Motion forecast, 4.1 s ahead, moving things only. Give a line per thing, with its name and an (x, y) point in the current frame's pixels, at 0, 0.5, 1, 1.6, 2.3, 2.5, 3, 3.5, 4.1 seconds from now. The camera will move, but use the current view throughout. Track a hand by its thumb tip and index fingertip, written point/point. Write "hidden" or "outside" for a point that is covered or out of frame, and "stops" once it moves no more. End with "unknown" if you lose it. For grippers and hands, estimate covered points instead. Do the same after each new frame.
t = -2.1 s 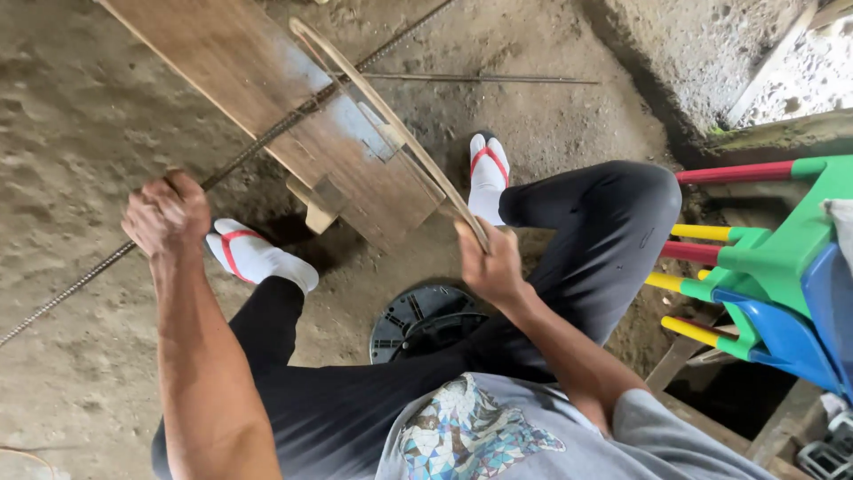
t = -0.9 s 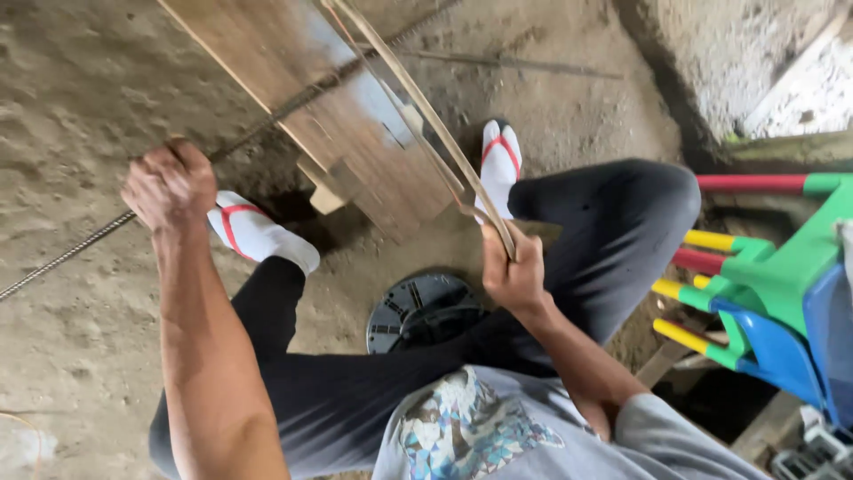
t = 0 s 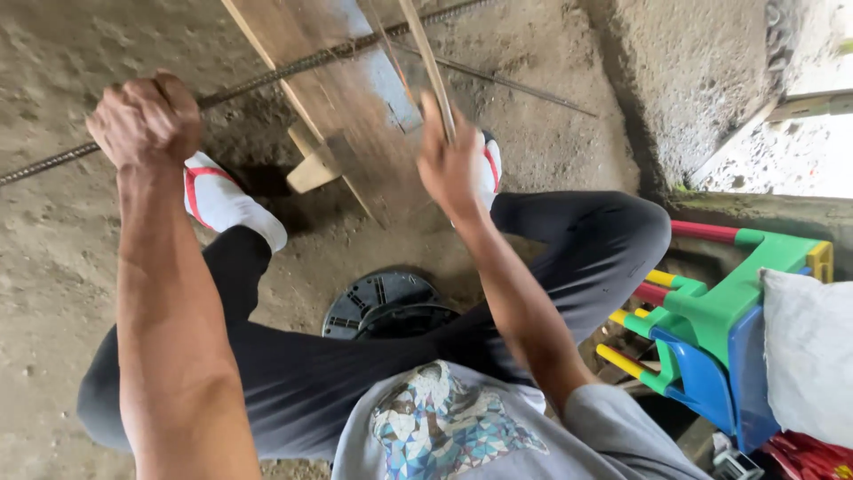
metal-framed hacksaw: (407, 33) (412, 32) (418, 41) (411, 21) (421, 66) (438, 88) (438, 99) (437, 97) outside
left hand: (160, 77)/(164, 115) (159, 68)/(163, 108) (168, 74)/(165, 106) (163, 64)/(166, 117) (151, 82)/(165, 111) (163, 77)/(168, 124) (152, 71)/(158, 116) (147, 66)/(142, 102) (209, 88)/(175, 118)
right hand: (428, 119)/(418, 111) (406, 58)/(405, 90) (419, 77)/(402, 81) (414, 60)/(412, 97) (453, 170)/(447, 157) (473, 204)/(463, 205) (477, 218)/(459, 224) (478, 218)/(480, 246) (442, 61)/(428, 45)

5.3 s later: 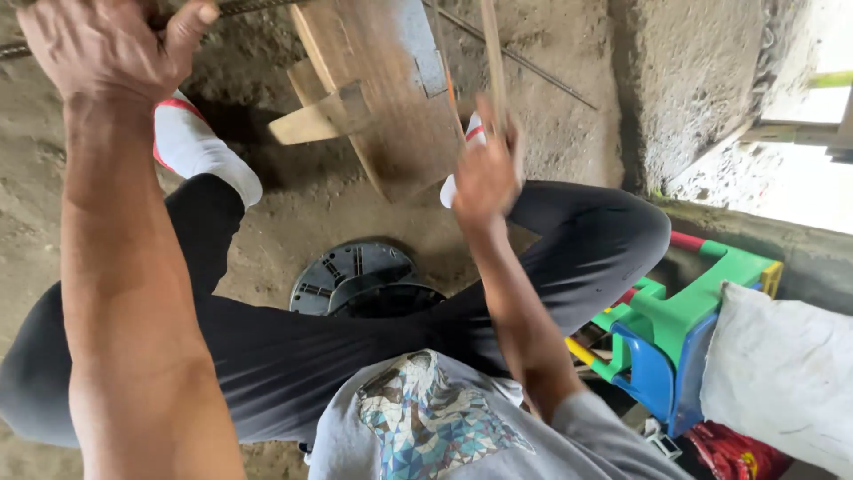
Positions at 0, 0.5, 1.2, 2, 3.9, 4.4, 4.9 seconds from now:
metal-framed hacksaw: (482, 47) (474, 58) outside (442, 10) (458, 72) (457, 78) (454, 49)
left hand: (208, 8)/outside (207, 1)/(134, 43) outside/(120, 9) outside/(111, 5) outside/(113, 9) outside/(114, 22) outside/(118, 11)
right hand: (492, 135)/(492, 118) (493, 176)/(478, 148) (480, 96)/(463, 57) (465, 172)/(467, 144) (494, 238)/(486, 207) (492, 235)/(492, 207) (501, 212)/(489, 178)

